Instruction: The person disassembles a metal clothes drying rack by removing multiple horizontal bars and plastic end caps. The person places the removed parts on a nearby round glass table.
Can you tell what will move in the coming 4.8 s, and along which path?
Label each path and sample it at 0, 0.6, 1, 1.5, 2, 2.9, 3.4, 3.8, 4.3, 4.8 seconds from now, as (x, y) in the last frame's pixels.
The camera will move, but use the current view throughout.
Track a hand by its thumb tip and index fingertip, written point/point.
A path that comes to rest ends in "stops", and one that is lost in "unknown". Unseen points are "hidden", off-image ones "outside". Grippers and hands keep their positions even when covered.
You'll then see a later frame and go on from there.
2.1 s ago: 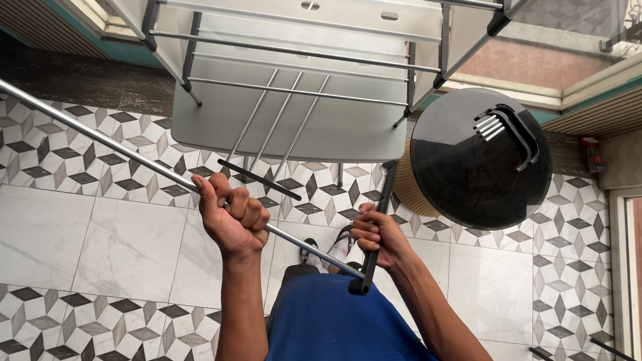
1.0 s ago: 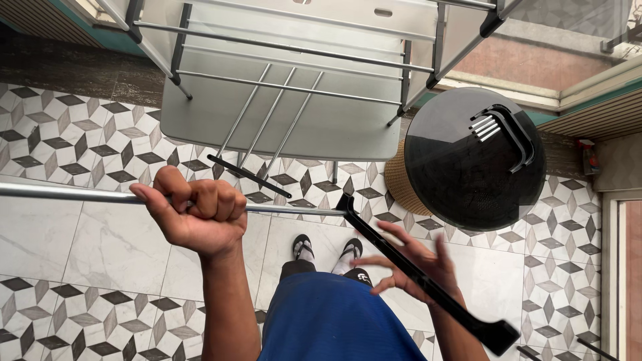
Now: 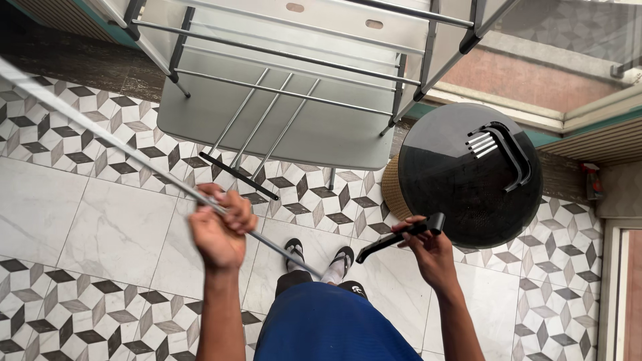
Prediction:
long silver metal rod: (171, 178) (330, 207) (324, 209) (322, 184) (317, 155) (327, 146) (333, 166) stops
black plastic end bracket: (399, 236) (350, 286) (329, 285) (331, 224) (327, 197) (347, 258) (399, 264) (463, 286) (513, 271) (515, 168)
left hand: (207, 204)/(219, 202) (327, 252)/(339, 256) (300, 281)/(308, 281) (289, 273)/(299, 281) (307, 210)/(310, 221) (302, 205)/(301, 210) (301, 226)/(306, 233) (395, 252)/(406, 257) (482, 288)/(481, 281) (499, 186)/(496, 181)
right hand: (406, 235)/(406, 221) (331, 276)/(332, 271) (308, 281)/(302, 265) (313, 199)/(311, 206) (310, 170)/(313, 176) (337, 235)/(337, 231) (419, 258)/(411, 252) (507, 297)/(497, 285) (552, 266)/(536, 256) (507, 181)/(499, 179)

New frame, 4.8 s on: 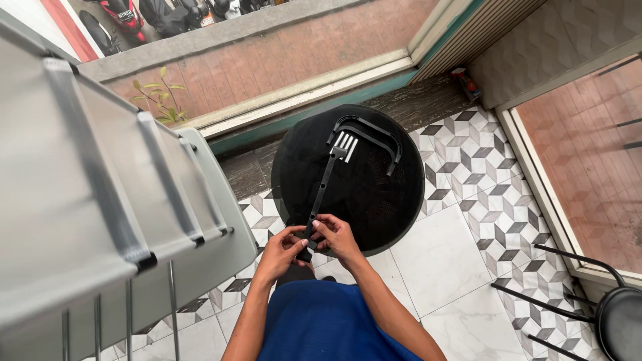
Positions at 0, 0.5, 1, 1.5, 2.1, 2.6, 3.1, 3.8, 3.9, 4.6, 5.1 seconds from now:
long silver metal rod: (174, 316) (174, 316) (174, 316) (174, 316) (174, 316) (174, 316) (174, 316) (174, 316) (174, 316) (135, 280) (182, 294)
black plastic end bracket: (320, 199) (300, 164) (299, 158) (296, 156) (274, 122) stops
left hand: (306, 243)/(306, 231) (282, 191)/(280, 187) (282, 182)/(280, 181) (280, 175)/(279, 175) (279, 182)/(275, 184) (286, 235)/(290, 238) (280, 311)/(288, 309) (178, 360)/(176, 352) (162, 358)/(154, 352) outside/(173, 357) (211, 332)/(218, 318)
right hand: (315, 225)/(312, 221) (293, 171)/(292, 171) (291, 167)/(291, 168) (289, 160)/(291, 163) (294, 168)/(294, 172) (298, 212)/(299, 217) (309, 254)/(311, 259) (200, 312)/(207, 309) (172, 312)/(178, 310) (147, 327)/(154, 327) (233, 345)/(234, 342)

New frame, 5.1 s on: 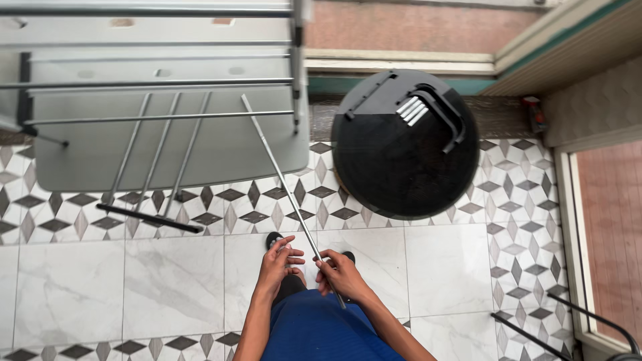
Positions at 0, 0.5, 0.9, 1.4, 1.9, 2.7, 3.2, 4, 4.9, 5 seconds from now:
long silver metal rod: (291, 197) (407, 266) (494, 231) (493, 190) (476, 182) (461, 187) (460, 176) stops
left hand: (288, 246)/(294, 239) (410, 301)/(412, 301) (490, 293)/(487, 289) (468, 230)/(467, 224) (463, 224)/(458, 219) (461, 221)/(456, 216) (441, 221)/(445, 215) (378, 263)/(374, 262) (200, 267)/(197, 266) (197, 263)/(197, 261)
right hand: (318, 261)/(315, 261) outside (480, 322)/(473, 314) (470, 233)/(472, 231) (456, 226)/(461, 224) (456, 222)/(462, 221) (462, 230)/(471, 227) (428, 276)/(428, 268) (251, 251)/(248, 250) (233, 240)/(231, 240)

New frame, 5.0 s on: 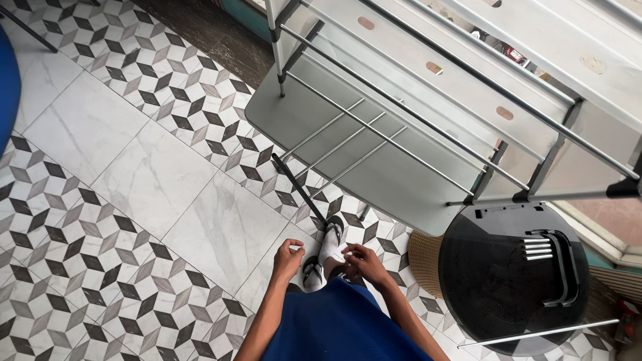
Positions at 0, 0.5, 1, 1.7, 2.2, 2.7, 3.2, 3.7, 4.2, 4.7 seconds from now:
long silver metal rod: (359, 161) (359, 161) (359, 161) (317, 180) (325, 235) (359, 248) (377, 262) (380, 281) (345, 261) (369, 280)
black bracket with two metal rods: (299, 189) (299, 189) (289, 191) (194, 183) (210, 184) (252, 162) (238, 151) (216, 176) (246, 171) (262, 174)
left hand: (303, 251)/(302, 248) (302, 200)/(290, 197) (299, 178)/(291, 175) (198, 161)/(199, 167) (218, 157)/(222, 165) (266, 137)/(261, 147) (252, 128)/(251, 139) (224, 149)/(226, 158) (251, 147)/(256, 152) (264, 159)/(266, 161)
right hand: (347, 256)/(343, 254) (328, 204)/(325, 200) (323, 203)/(321, 200) (277, 183)/(277, 166) (273, 205)/(275, 214) (304, 207)/(312, 213) (324, 220)/(327, 238) (331, 227)/(333, 244) (336, 233)/(329, 243) (368, 258)/(362, 257)

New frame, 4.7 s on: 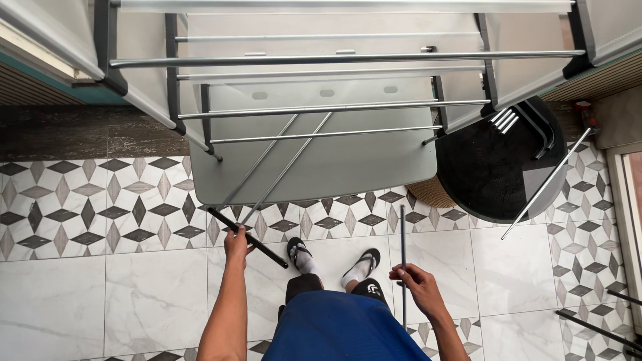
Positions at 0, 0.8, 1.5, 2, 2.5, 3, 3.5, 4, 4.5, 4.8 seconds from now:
long silver metal rod: (547, 183) (547, 183) (547, 183) (547, 183) (547, 183) (547, 183) (547, 183) (549, 203) stops
long silver metal rod: (403, 276) (472, 334) (548, 310) (587, 241) (572, 221) (547, 205) (542, 197) stops
black bracket with two metal rods: (246, 236) (248, 204) stops
left hand: (243, 226)/(244, 225) (305, 254)/(298, 244) (534, 319)/(528, 313) (573, 262)/(567, 258) (555, 247)/(552, 240) (527, 229)/(524, 222) (517, 222)/(516, 215) (520, 222)/(522, 213) stops
right hand: (401, 271)/(393, 272) (481, 334)/(468, 313) (531, 338)/(537, 335) (542, 307)/(534, 299) (514, 276)/(511, 274) (499, 250)/(497, 250) (506, 246)/(507, 245) (516, 232)/(522, 230) stops

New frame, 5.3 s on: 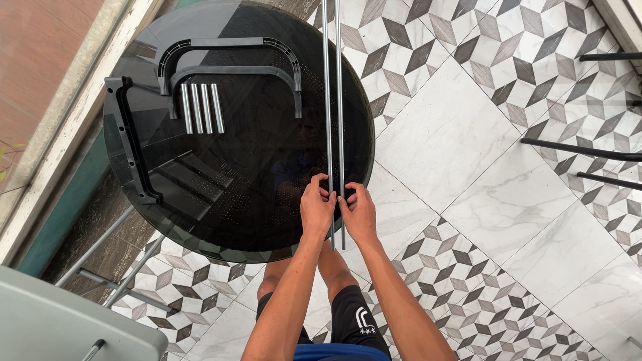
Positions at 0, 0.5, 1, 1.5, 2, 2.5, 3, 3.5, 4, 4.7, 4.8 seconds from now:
long silver metal rod: (328, 115) (329, 98) stops
left hand: (334, 194)/(325, 177) (329, 202)/(318, 185) (291, 277)/(291, 275) outside outside outside outside outside outside outside outside
right hand: (339, 199)/(346, 187) (342, 202)/(353, 187) (359, 240)/(360, 240) (328, 344)/(331, 340) outside outside outside outside outside outside outside

